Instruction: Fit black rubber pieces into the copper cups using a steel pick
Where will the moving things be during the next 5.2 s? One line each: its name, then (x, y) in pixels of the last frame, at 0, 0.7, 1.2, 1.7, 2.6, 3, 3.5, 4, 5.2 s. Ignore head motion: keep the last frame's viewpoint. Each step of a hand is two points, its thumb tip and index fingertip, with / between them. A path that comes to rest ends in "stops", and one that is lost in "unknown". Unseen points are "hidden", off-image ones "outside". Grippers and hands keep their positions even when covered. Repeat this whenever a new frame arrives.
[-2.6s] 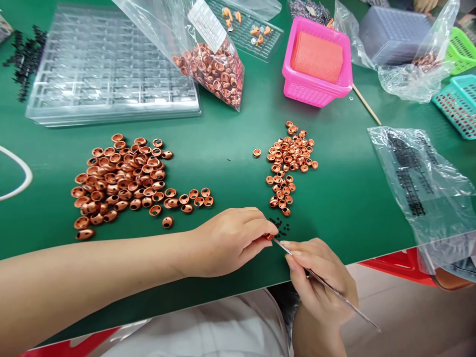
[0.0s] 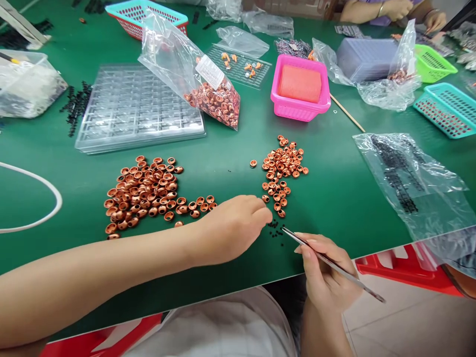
steel pick: (333, 265) (333, 270) (332, 269) (331, 270) (316, 266) (317, 268) (312, 274) (309, 280) (307, 285)
small black rubber piece: hidden (281, 244) (281, 242) (280, 242) (265, 239) (265, 237) hidden hidden hidden
left hand: (262, 221)/(264, 229) (254, 242)/(260, 253) (257, 240)/(259, 240) (257, 242)/(259, 243) (255, 244)/(257, 242) (259, 240)/(265, 242) (260, 241)/(268, 240) (261, 238)/(268, 238) (264, 239)/(267, 239)
right hand: (304, 249)/(311, 246) (304, 258)/(307, 256) (302, 257)/(305, 254) (301, 258)/(304, 253) (286, 251)/(288, 250) (288, 252)/(292, 250) (282, 255)/(283, 252) (278, 256)/(278, 254) (277, 257)/(277, 256)

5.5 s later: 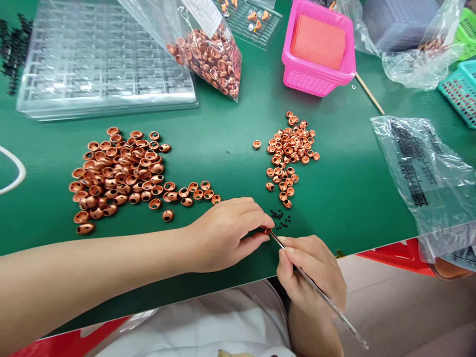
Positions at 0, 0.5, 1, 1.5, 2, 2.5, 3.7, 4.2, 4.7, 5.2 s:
steel pick: (318, 289) (318, 288) (319, 288) (319, 288) (317, 290) (317, 290) (315, 291) (318, 289) (316, 287) (320, 298)
left hand: (268, 233)/(273, 231) (266, 233)/(274, 231) (266, 232)/(275, 231) (267, 233)/(274, 231) (266, 231)/(273, 231) (266, 231)/(274, 231) (267, 231)/(275, 229) (265, 231)/(273, 231) (267, 231)/(270, 232) (265, 235)/(271, 241)
right hand: (284, 252)/(284, 256) (285, 252)/(285, 256) (285, 252)/(284, 255) (284, 253)/(283, 257) (283, 252)/(282, 256) (284, 252)/(283, 257) (283, 253)/(281, 257) (286, 251)/(283, 256) (284, 253)/(284, 256) (286, 263)/(288, 263)

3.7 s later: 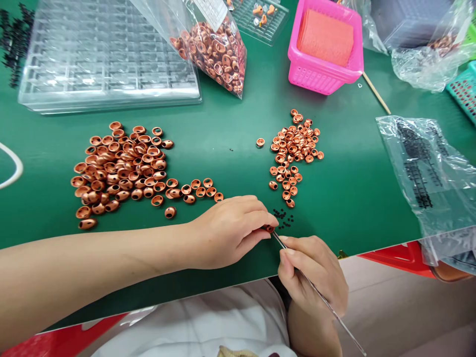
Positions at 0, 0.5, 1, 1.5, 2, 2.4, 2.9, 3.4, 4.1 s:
steel pick: (318, 293) (321, 291) (320, 289) (324, 300) (347, 290) (346, 287) (334, 293) (330, 293) (324, 295)
copper cup: (269, 229) (270, 230) (268, 231) (269, 235) (275, 237) (274, 237) (273, 235) (272, 235) (268, 236)
left hand: (270, 230)/(278, 228) (268, 230)/(276, 230) (270, 230)/(273, 232) (268, 235)/(274, 241) (272, 237)/(282, 241) (272, 237)/(283, 243) (271, 237)/(284, 237) (271, 237)/(283, 238) (268, 235)/(274, 239)
right hand: (286, 253)/(284, 257) (288, 251)/(287, 256) (287, 253)/(287, 256) (289, 263)/(291, 263) (305, 260)/(317, 263) (306, 260)/(317, 263) (296, 259)/(303, 260) (292, 258)/(296, 259) (289, 259)/(288, 259)

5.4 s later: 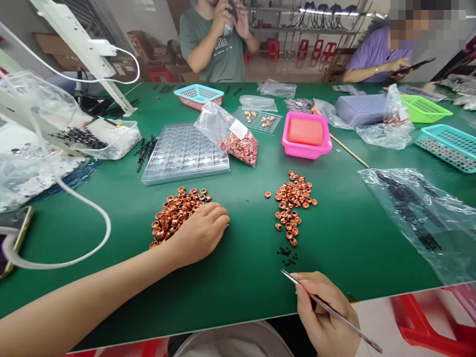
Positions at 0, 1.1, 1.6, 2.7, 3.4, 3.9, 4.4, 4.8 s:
steel pick: (331, 310) (331, 314) (332, 315) (331, 313) (352, 306) (348, 287) stops
left hand: (225, 223)/(228, 224) (306, 204)/(307, 194) (269, 211)/(275, 207) (267, 225)/(272, 218) (275, 233)/(277, 232) (278, 237)/(283, 236) (275, 236)/(274, 240) (273, 238)/(275, 247)
right hand: (300, 290)/(302, 286) (303, 292)/(307, 292) (302, 294)/(306, 292) (301, 291)/(302, 288) (318, 289)/(323, 285) (319, 274)/(325, 271) stops

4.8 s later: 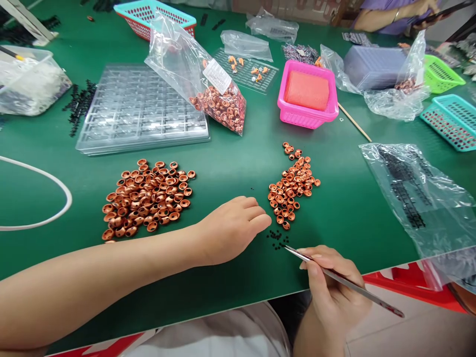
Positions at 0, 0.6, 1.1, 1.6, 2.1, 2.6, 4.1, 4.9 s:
steel pick: (344, 282) (343, 282) (343, 281) (343, 281) (343, 282) (343, 282) (334, 260) (328, 258)
copper cup: (264, 221) (258, 222) (257, 223) (258, 220) (257, 222) (258, 221) (269, 233) (273, 253)
left hand: (262, 224)/(264, 232) (261, 228)/(266, 221) (259, 231)/(263, 221) (255, 225)/(258, 222) (255, 226)/(262, 222) (257, 224)/(261, 223) (268, 238)/(276, 236) (271, 256)/(278, 257)
right hand: (310, 262)/(317, 262) (310, 261)/(318, 263) (310, 262)/(317, 263) (311, 262)/(317, 263) (309, 261)/(317, 263) (311, 261)/(319, 263) (306, 247)/(305, 247) (303, 246)/(299, 246)

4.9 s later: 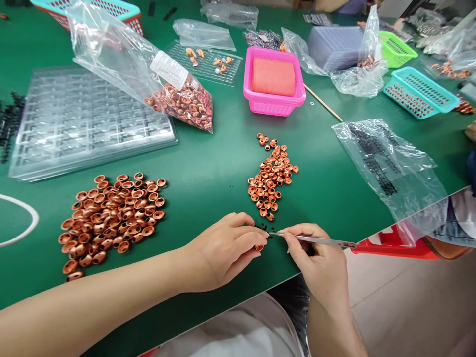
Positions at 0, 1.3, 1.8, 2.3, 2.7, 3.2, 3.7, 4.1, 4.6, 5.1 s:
steel pick: (312, 240) (311, 243) (311, 243) (313, 249) (312, 247) (312, 251) (310, 265) (319, 272) (303, 271) (301, 275)
copper cup: (259, 247) (257, 250) (256, 252) (250, 234) (249, 230) (249, 230) (249, 231) (251, 233) stops
left hand: (257, 251)/(265, 250) (256, 253)/(262, 253) (255, 254)/(261, 254) (249, 237)/(255, 237) (248, 235)/(254, 234) (248, 234)/(253, 232) (248, 234)/(253, 233) (249, 236)/(254, 234) (252, 238)/(260, 235) (253, 237)/(259, 234)
right hand: (288, 234)/(285, 234) (288, 235)/(285, 234) (286, 238)/(284, 236) (287, 243)/(285, 240) (286, 240)/(287, 236) (285, 242)/(285, 237) (282, 249)/(281, 246) (287, 253)/(286, 252) (274, 253)/(272, 250) (271, 253)/(268, 252)

